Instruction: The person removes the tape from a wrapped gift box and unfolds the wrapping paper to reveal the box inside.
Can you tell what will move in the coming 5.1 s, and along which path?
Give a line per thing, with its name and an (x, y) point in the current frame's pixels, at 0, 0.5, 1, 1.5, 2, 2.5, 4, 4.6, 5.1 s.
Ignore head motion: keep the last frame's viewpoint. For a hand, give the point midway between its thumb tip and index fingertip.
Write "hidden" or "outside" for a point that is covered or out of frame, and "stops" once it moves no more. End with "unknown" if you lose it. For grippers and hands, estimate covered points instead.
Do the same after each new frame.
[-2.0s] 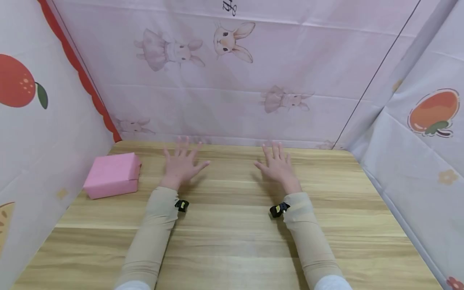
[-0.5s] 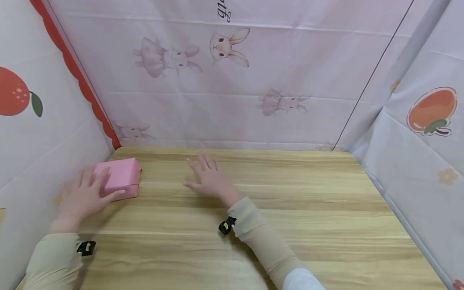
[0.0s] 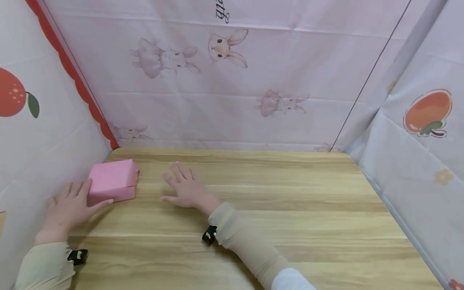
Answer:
pink-wrapped gift box: (113, 180) (116, 180) (127, 179) (139, 182) (158, 183) (176, 180) (222, 185) (239, 188) (240, 188)
pink wrapping paper: (113, 180) (116, 180) (127, 179) (139, 182) (158, 183) (176, 180) (222, 185) (239, 188) (240, 188)
left hand: (98, 187) (103, 190) (116, 191) (129, 193) (147, 194) (164, 192) (208, 198) (225, 201) (225, 188)
right hand: (158, 185) (140, 193) (133, 197) (147, 197) (167, 197) unknown

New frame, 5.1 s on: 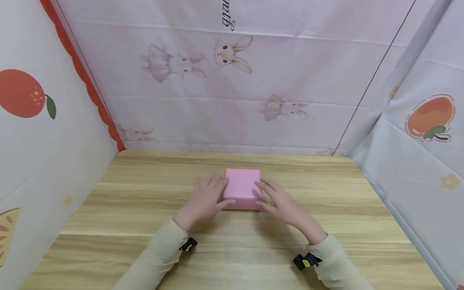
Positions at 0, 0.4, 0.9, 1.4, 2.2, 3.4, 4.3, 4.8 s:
pink-wrapped gift box: (242, 188) (242, 189) (242, 189) (242, 188) (243, 179) (246, 175) (245, 178) (244, 179)
pink wrapping paper: (242, 188) (242, 189) (242, 189) (242, 188) (243, 179) (246, 175) (245, 178) (244, 179)
left hand: (227, 188) (217, 166) (219, 174) (225, 177) (224, 168) (225, 171) (228, 183) (228, 188)
right hand: (253, 192) (258, 172) (258, 177) (253, 179) (255, 171) (260, 172) (258, 182) (256, 188)

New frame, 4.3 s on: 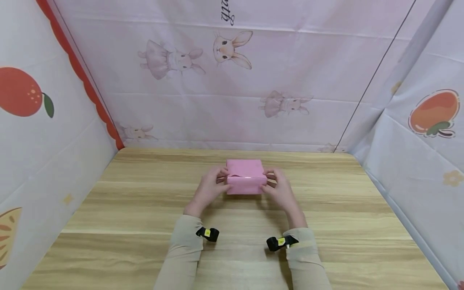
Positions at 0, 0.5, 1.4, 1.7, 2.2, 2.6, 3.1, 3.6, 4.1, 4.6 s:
right hand: (259, 180) (257, 186) (263, 168) (258, 167) (255, 171) (256, 170) (255, 170) (259, 168) (267, 169) (271, 170)

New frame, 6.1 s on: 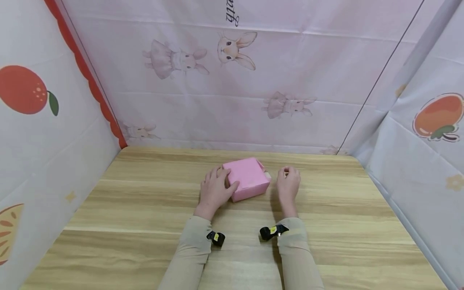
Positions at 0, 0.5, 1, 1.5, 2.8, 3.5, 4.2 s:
right hand: (279, 169) (275, 169) (260, 168) (252, 170) (261, 168) (265, 170) (266, 172)

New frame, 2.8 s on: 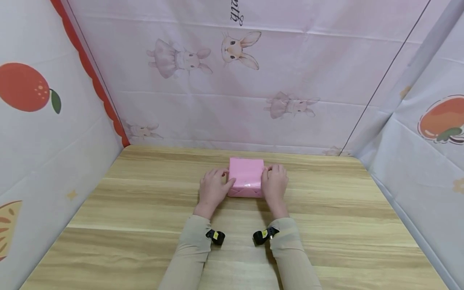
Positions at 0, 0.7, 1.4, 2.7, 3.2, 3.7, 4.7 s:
right hand: (263, 169) (267, 170) (268, 172) (267, 170) (261, 169) (254, 171) (262, 169)

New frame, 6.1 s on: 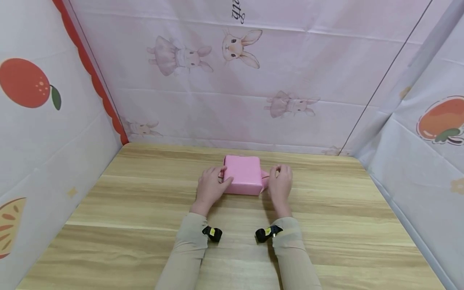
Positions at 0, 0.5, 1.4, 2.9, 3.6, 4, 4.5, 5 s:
pink wrapping paper: (243, 175) (242, 174) (242, 175) (242, 174) (242, 181) (242, 190) (243, 198) (243, 214)
left hand: (227, 172) (227, 169) (229, 165) (230, 164) (232, 166) (230, 179) (221, 207) (220, 245)
right hand: (271, 168) (266, 164) (252, 161) (251, 161) (253, 171) (257, 183) (265, 209) (263, 234)

